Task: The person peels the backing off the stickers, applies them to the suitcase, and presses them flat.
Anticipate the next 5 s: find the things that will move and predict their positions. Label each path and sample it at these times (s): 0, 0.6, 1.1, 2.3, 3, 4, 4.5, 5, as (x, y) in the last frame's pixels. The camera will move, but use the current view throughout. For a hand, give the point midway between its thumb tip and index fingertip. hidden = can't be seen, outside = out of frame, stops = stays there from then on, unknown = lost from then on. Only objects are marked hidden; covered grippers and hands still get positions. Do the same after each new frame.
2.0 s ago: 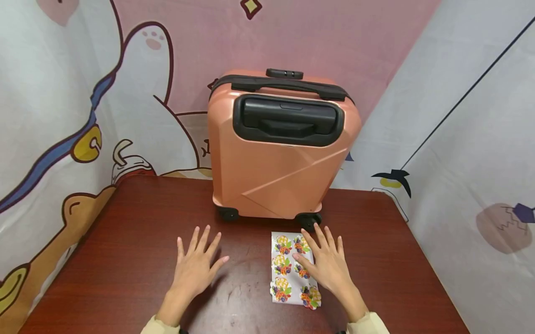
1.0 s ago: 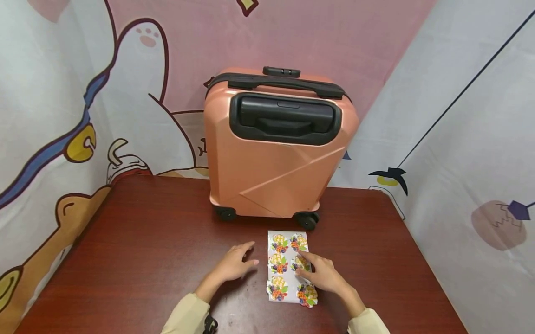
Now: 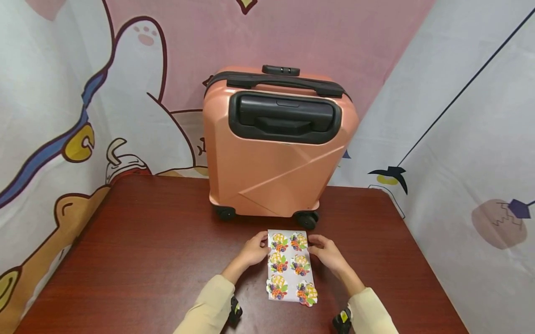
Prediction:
right hand: (315, 244) (312, 240) (312, 241) (312, 238) (305, 233) (292, 239) stops

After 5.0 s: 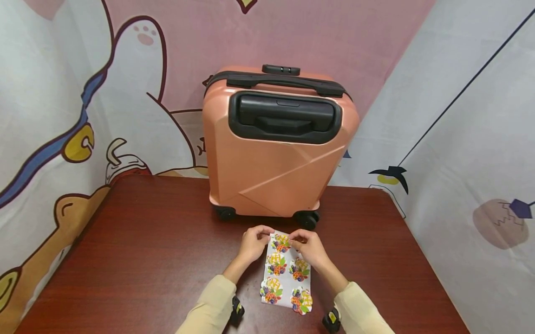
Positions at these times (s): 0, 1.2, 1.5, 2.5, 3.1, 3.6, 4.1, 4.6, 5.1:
colorful fruit sticker: (281, 243) (280, 238) (278, 236) (264, 215) (253, 198) (245, 183) (239, 167) (238, 158) (236, 152)
left hand: (277, 235) (276, 236) (275, 234) (259, 214) (248, 197) (240, 181) (232, 166) (231, 155) (229, 150)
right hand: (295, 242) (295, 237) (293, 234) (281, 217) (268, 201) (262, 184) (256, 169) (254, 159) (252, 151)

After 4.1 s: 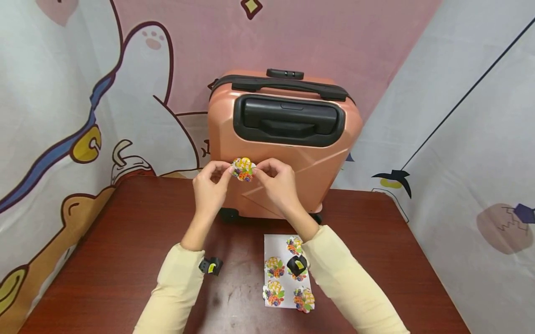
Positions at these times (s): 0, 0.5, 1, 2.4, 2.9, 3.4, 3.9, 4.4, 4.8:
colorful fruit sticker: (243, 169) (242, 160) (240, 153) stops
left hand: (236, 167) (236, 157) stops
right hand: (260, 170) (258, 160) (256, 153) (262, 155) (254, 160) (248, 152) (247, 160) (244, 155) (247, 163)

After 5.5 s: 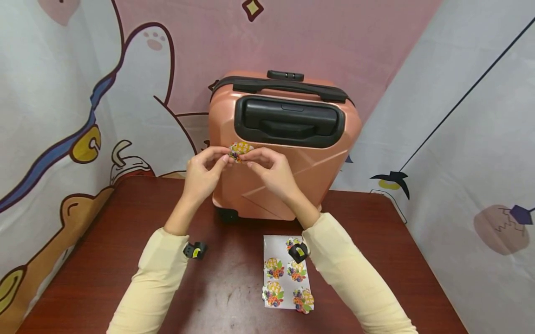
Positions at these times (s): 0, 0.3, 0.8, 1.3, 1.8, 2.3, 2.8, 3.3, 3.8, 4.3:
left hand: (235, 155) (235, 155) (235, 155) (236, 156) (241, 166) (251, 192) (261, 224) (261, 241) (266, 242) (269, 242)
right hand: (250, 160) (249, 156) (254, 148) (261, 164) (269, 175) (278, 202) (296, 225) (310, 239) (312, 243) (311, 243)

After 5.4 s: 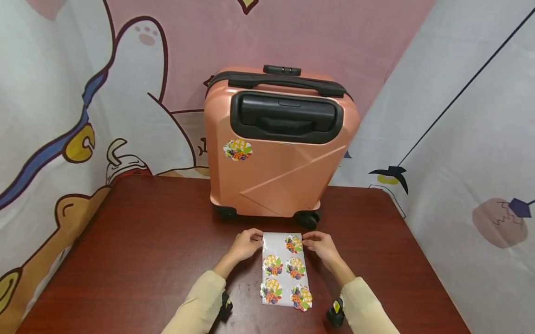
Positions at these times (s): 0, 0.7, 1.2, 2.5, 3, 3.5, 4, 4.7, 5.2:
colorful fruit sticker: (293, 243) (294, 242) (296, 242) (297, 243) (297, 243) (296, 242) (298, 242) (299, 239) (288, 233)
left hand: (269, 239) (268, 237) (272, 237) (274, 237) (274, 236) (274, 235) (273, 235) (270, 235) (280, 235)
right hand: (310, 240) (308, 239) (308, 240) (305, 236) (303, 237) (305, 237) (307, 239) (310, 236) (300, 231)

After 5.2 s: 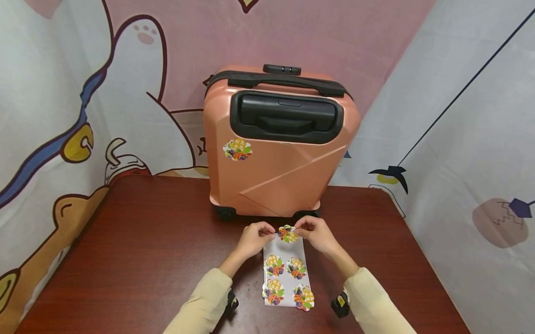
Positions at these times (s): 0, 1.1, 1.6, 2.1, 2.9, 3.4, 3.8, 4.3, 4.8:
colorful fruit sticker: (288, 234) (273, 212) (268, 189) (268, 171) (271, 157) stops
left hand: (280, 235) (271, 210) (266, 186) (265, 168) (267, 153) stops
right hand: (300, 231) (288, 213) (284, 190) (285, 172) (288, 155) stops

